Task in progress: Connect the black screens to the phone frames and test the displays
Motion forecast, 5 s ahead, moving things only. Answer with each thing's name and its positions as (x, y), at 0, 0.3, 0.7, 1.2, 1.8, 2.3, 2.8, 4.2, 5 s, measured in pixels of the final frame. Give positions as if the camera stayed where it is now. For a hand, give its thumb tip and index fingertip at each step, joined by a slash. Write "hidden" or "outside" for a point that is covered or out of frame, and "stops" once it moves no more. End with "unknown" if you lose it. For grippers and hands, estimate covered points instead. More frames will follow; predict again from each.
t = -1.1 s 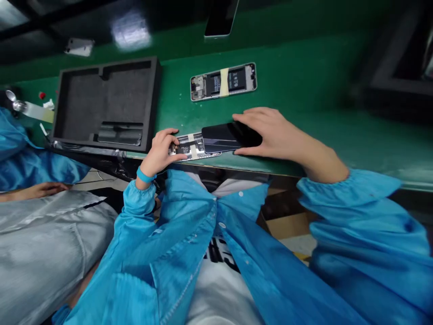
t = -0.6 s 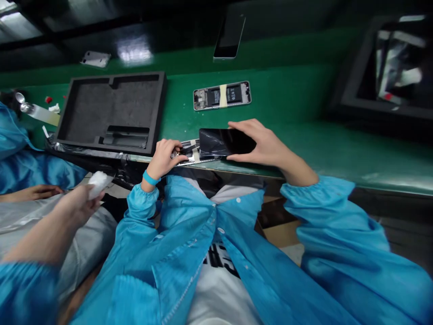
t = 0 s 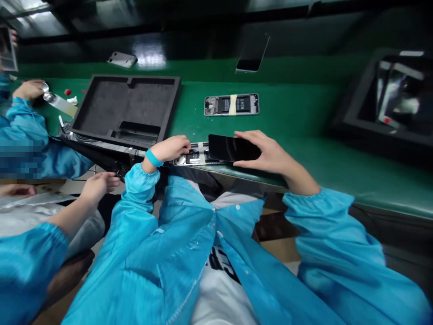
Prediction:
black phone screen: (234, 149) (211, 150) (133, 124) (147, 117) (132, 121) (140, 131) (137, 132) (133, 130) (138, 130)
black phone screen: (399, 96) (399, 96) (399, 96) (399, 96) hidden hidden hidden hidden (411, 78)
left hand: (188, 151)/(188, 153) (195, 156)/(199, 131) (124, 122)/(116, 115) (134, 117)/(124, 113) (119, 117)/(115, 112) (127, 124)/(127, 117) (139, 122)/(128, 128) (125, 136)/(123, 135) (139, 131)/(138, 125)
right hand: (234, 164)/(231, 133) (222, 163)/(210, 151) (250, 117)/(247, 113) (214, 145)/(215, 112) (145, 118)/(144, 117) (148, 138)/(148, 139) (143, 143)/(147, 125) (139, 143)/(139, 137) (362, 103)/(364, 92)

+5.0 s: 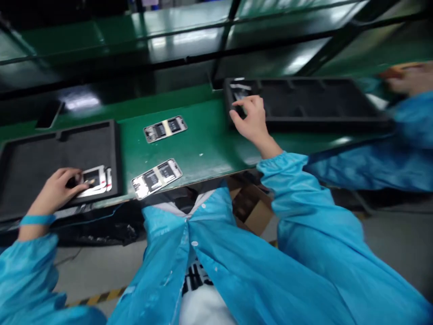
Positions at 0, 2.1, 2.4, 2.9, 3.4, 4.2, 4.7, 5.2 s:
black phone screen: (240, 97) (197, 183) (189, 189) (195, 189) (202, 197) (189, 161) stops
left hand: (87, 183)/(84, 176) (176, 167)/(200, 168) (181, 174)/(183, 166) (187, 172)/(188, 167) (189, 182)/(194, 177) (154, 171)/(153, 169) (144, 177)/(145, 176) (146, 193)/(144, 184)
right hand: (234, 111)/(232, 104) (192, 179)/(201, 167) (183, 187)/(186, 181) (193, 191)/(194, 180) (200, 195)/(197, 185) (186, 155)/(193, 152) (153, 179)/(148, 177) (152, 184)/(150, 181)

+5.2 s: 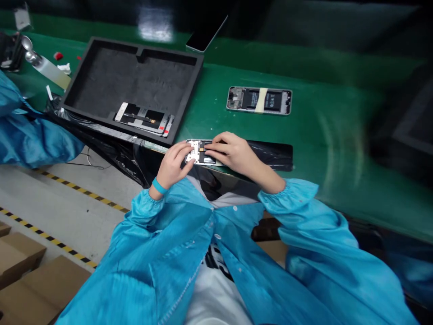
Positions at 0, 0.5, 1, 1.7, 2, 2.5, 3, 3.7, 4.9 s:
open phone frame with taped battery: (212, 153) (213, 152) (215, 152) (227, 155) (230, 155) (228, 154) (230, 154) (229, 153) (224, 154)
left hand: (193, 158)/(194, 148) (194, 160)/(199, 149) (197, 164)/(196, 140) (204, 165)/(218, 142) (202, 164)/(218, 135) (203, 164)/(210, 139) (203, 163)/(216, 140) (203, 164)/(215, 141) (204, 166)/(211, 144)
right hand: (206, 153)/(203, 148) (205, 153)/(203, 149) (217, 156)/(212, 137) (258, 172)/(251, 141) (262, 172)/(261, 132) (267, 173)/(269, 143) (287, 175)/(298, 150) (289, 176)/(292, 149) (288, 173)/(305, 144)

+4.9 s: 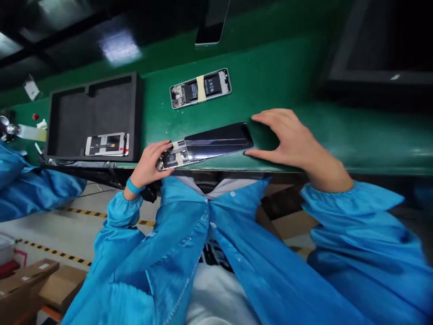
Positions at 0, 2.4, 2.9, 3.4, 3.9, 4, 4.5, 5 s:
black phone screen: (219, 141) (113, 143) (114, 145) (118, 138) (111, 145) (109, 145) (104, 147) (104, 147)
black phone screen: hidden hidden outside hidden (274, 82) (258, 88) (160, 188) (181, 207)
left hand: (173, 169)/(172, 147) (100, 127)/(105, 131) (122, 138)/(123, 129) (126, 144)/(135, 139) (121, 128)/(125, 136) (117, 128)/(123, 135) (163, 150)/(186, 153) (176, 158)/(186, 154)

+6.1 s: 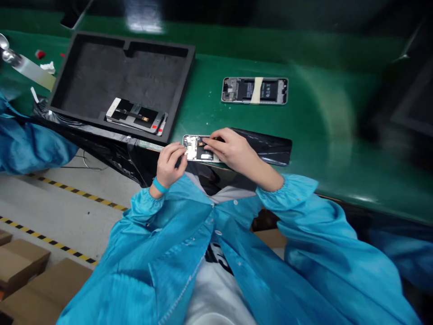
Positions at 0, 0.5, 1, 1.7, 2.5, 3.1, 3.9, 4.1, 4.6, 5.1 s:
left hand: (185, 156)/(187, 151) (190, 158)/(194, 146) (197, 159)/(200, 149) (195, 157)/(197, 146) (192, 158)/(189, 142) (192, 158)/(191, 143) (204, 161)/(210, 137) (203, 161)/(210, 129) (195, 165)/(195, 143) (192, 161)/(198, 139)
right hand: (206, 147)/(201, 142) (205, 150)/(199, 148) (206, 151)/(196, 149) (205, 150)/(197, 148) (203, 150)/(197, 146) (205, 150)/(198, 146) (258, 169)/(260, 130) (260, 170)/(261, 132) (266, 169)/(269, 130) (308, 167)/(305, 151)

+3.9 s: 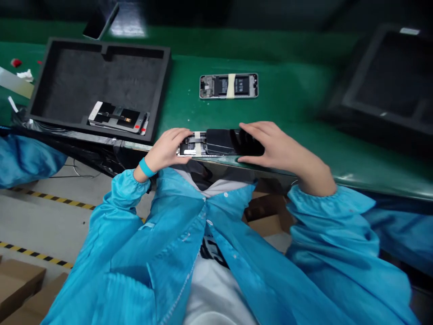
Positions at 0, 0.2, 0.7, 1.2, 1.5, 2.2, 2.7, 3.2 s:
left hand: (190, 157)/(193, 133) (189, 157)/(191, 126) (181, 161)/(180, 140) (179, 158)/(181, 136) (183, 158)/(185, 132) (185, 155)/(193, 135) (184, 156)/(185, 138) (188, 130)/(185, 137)
right hand: (238, 159)/(237, 123) (240, 159)/(238, 125) (245, 158)/(244, 122) (280, 152)/(278, 139) (268, 154)/(276, 129) (267, 154)/(276, 128) (262, 157)/(272, 129) (229, 154)/(227, 138)

